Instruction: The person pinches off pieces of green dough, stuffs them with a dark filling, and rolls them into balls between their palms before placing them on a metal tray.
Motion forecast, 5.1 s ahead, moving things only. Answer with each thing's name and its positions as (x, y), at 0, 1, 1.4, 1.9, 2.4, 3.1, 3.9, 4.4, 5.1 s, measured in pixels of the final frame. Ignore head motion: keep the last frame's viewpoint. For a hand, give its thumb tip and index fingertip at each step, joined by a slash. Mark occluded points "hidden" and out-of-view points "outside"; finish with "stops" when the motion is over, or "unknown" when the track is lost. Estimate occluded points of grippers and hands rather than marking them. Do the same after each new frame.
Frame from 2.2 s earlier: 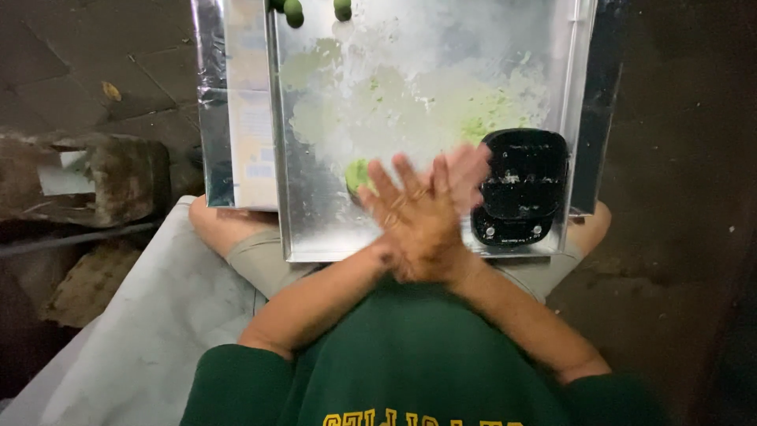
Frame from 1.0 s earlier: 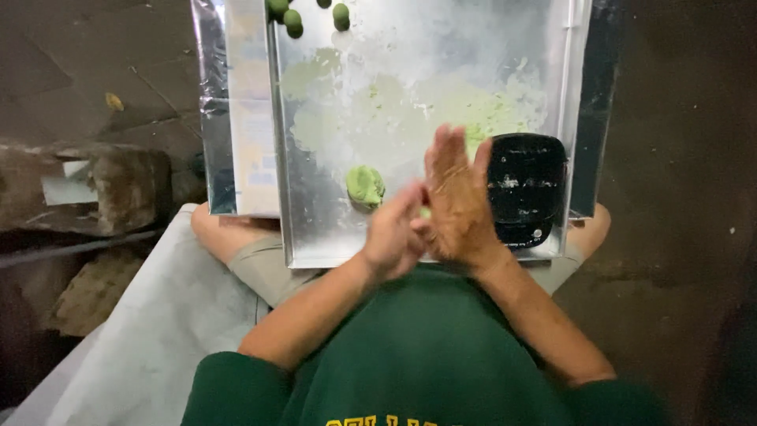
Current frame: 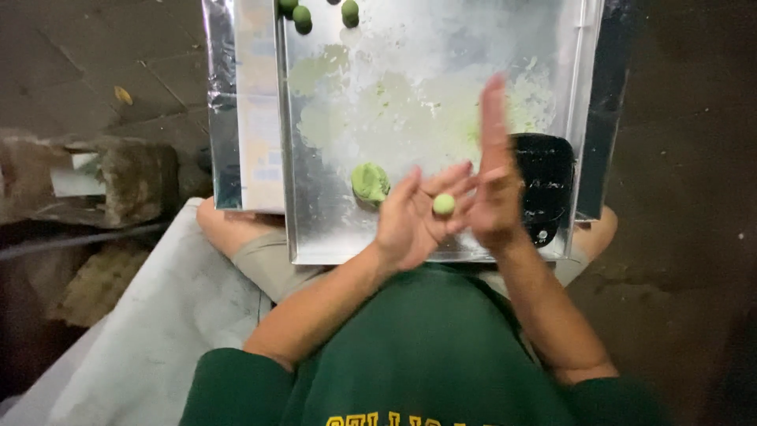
small light green dough ball: (444, 205) (439, 186) (443, 189) (441, 194) (437, 197) (439, 202) stops
left hand: (421, 164)/(469, 162) (433, 189)/(433, 164) (428, 188)/(432, 172) (434, 197)/(435, 191) (428, 198)/(427, 199) (428, 202)/(429, 200) (424, 201)/(427, 197) (428, 203)/(425, 204) (426, 203)/(425, 204)
right hand: (467, 187)/(497, 90) (430, 193)/(441, 172) (432, 199)/(445, 179) (433, 202)/(441, 184) (431, 202)/(435, 190) (431, 203)/(435, 191) (429, 210)/(434, 187) (428, 205)/(429, 189) (426, 206)/(426, 192)

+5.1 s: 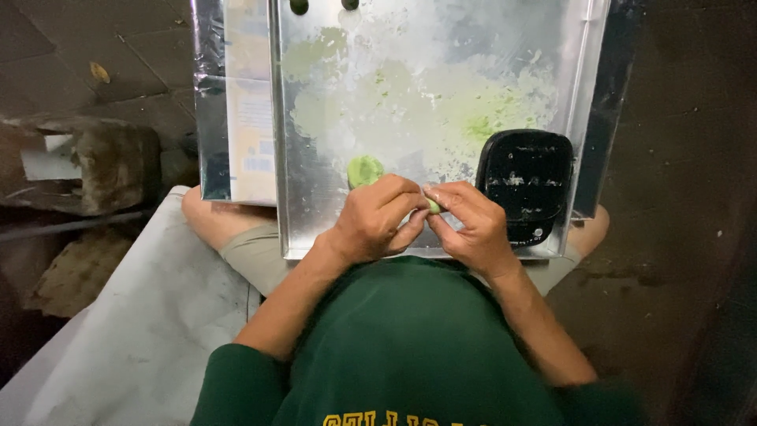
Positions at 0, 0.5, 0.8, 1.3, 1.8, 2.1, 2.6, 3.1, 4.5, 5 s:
small light green dough ball: (433, 206) (434, 205) (432, 207) (431, 206) (429, 204) (432, 200) (439, 196) (446, 197) (437, 207) (432, 208)
right hand: (423, 207)/(423, 193) (424, 205)/(424, 191) (422, 205)/(422, 190) (419, 206)/(423, 193) (422, 207)/(427, 190) (424, 211)/(430, 187) (448, 200)/(425, 181) (466, 193)/(429, 195) (444, 190)/(428, 195) (438, 201)/(421, 191)

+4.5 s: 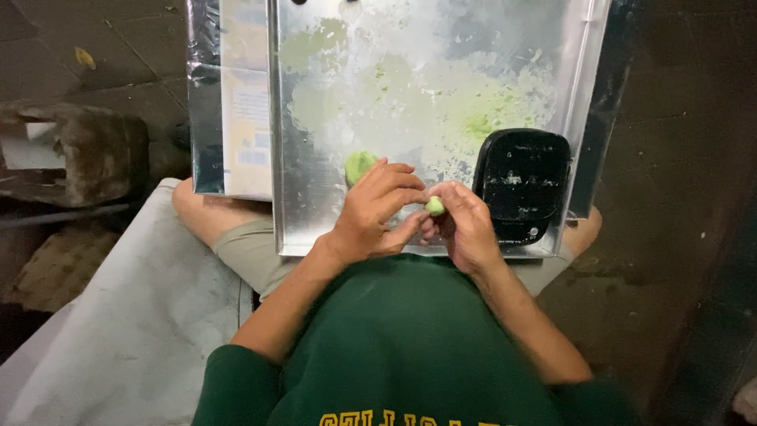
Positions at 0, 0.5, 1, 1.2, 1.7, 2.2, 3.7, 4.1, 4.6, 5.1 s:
left hand: (425, 210)/(424, 202) (418, 217)/(421, 205) (430, 225)/(427, 202) (431, 230)/(428, 203) (426, 221)/(433, 203) (416, 223)/(421, 211) (424, 225)/(423, 224) (418, 219)/(419, 216) stops
right hand: (443, 189)/(426, 193) (436, 200)/(418, 190) (440, 194)/(417, 184) (436, 197)/(417, 183) (437, 216)/(428, 198) (422, 232)/(430, 205) (421, 225)/(427, 207) (426, 226)/(433, 204) (425, 231)/(430, 203) (422, 218)/(431, 196)

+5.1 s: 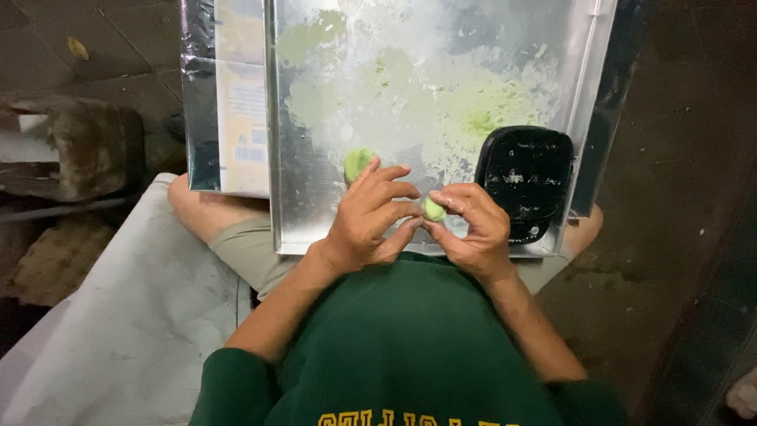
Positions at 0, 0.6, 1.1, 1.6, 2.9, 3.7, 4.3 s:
left hand: (423, 220)/(422, 216) (426, 222)/(420, 218) (420, 220)/(415, 211) (419, 220)/(422, 216) (382, 152)/(433, 110) (388, 158)/(444, 115) (436, 187)/(467, 153)
right hand: (423, 219)/(433, 196) (417, 218)/(428, 202) (421, 227)/(432, 204) (448, 211)/(432, 199) (408, 237)/(413, 143) (377, 279)/(379, 175) (397, 260)/(399, 169)

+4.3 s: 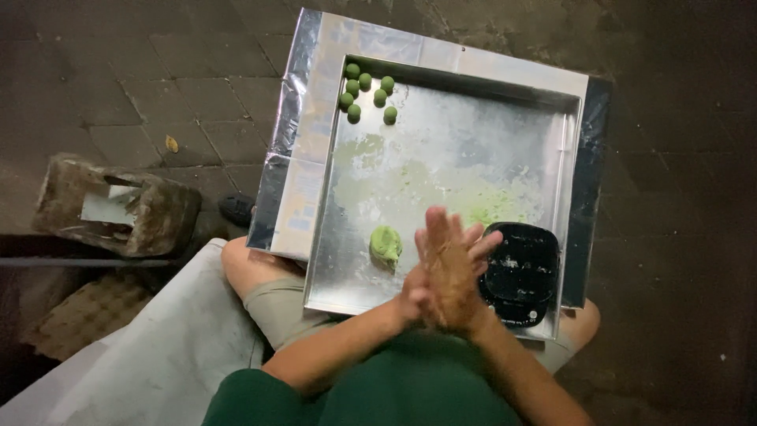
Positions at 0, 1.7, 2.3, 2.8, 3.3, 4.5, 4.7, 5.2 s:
left hand: (445, 243)/(468, 224) (444, 259)/(458, 219) (456, 259)/(465, 213) (458, 259)/(471, 217) (461, 277)/(471, 212) (439, 245)/(458, 204) (415, 212)/(438, 174) (404, 226)/(448, 194)
right hand: (413, 299)/(420, 229) (447, 273)/(473, 199) (462, 271)/(472, 198) (474, 272)/(493, 197) (452, 274)/(469, 201) (450, 271)/(464, 202) (420, 318)/(423, 235) (428, 315)/(453, 221)

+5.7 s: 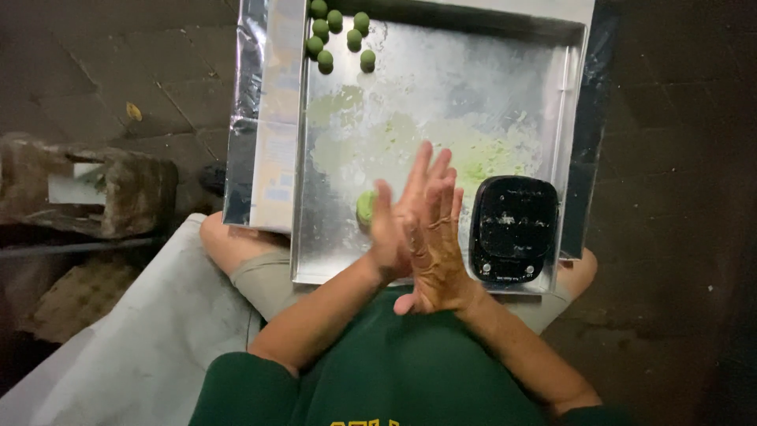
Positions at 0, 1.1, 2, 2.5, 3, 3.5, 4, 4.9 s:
left hand: (380, 188)/(432, 153) (379, 186)/(435, 154) (399, 249)/(426, 194) (427, 220)/(449, 226) (416, 205)/(440, 203) (413, 183)/(451, 167) (416, 248)/(433, 202) (394, 190)/(444, 170)
right hand: (399, 314)/(409, 215) (403, 288)/(413, 206) (404, 270)/(418, 199) (419, 243)/(432, 169) (402, 266)/(412, 191) (381, 291)/(388, 210) (402, 283)/(416, 192) (406, 281)/(422, 191)

